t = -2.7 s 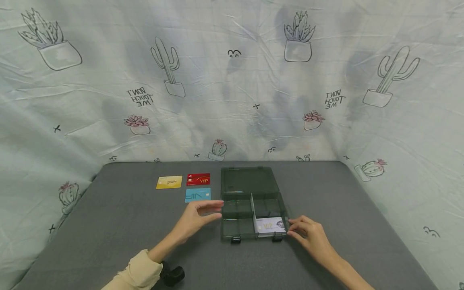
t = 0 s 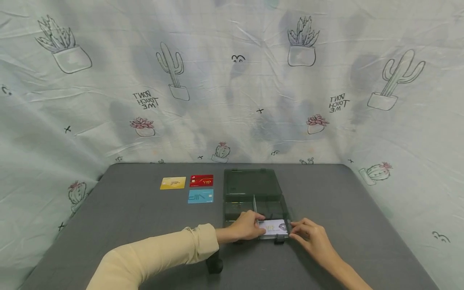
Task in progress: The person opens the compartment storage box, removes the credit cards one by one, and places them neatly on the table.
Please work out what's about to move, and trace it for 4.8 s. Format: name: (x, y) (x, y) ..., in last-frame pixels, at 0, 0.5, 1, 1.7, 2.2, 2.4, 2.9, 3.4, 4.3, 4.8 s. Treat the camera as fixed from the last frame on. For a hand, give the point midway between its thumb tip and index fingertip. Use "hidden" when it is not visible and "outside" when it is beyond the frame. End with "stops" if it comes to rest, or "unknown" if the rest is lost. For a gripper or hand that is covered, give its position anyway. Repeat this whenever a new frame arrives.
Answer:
pale lavender VIP card: (273, 227) hidden hidden (273, 226) (276, 228) (273, 223) (267, 225) (263, 226) (258, 221) (248, 219)

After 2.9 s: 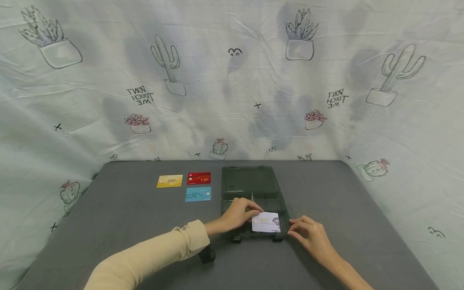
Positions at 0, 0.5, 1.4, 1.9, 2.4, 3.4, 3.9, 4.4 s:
pale lavender VIP card: (265, 222) (262, 223) (257, 218) (246, 217) (238, 214) (213, 210) (200, 207) (189, 206)
left hand: (259, 214) (254, 225) (250, 219) (240, 218) (230, 217) (204, 213) (192, 210) (181, 209)

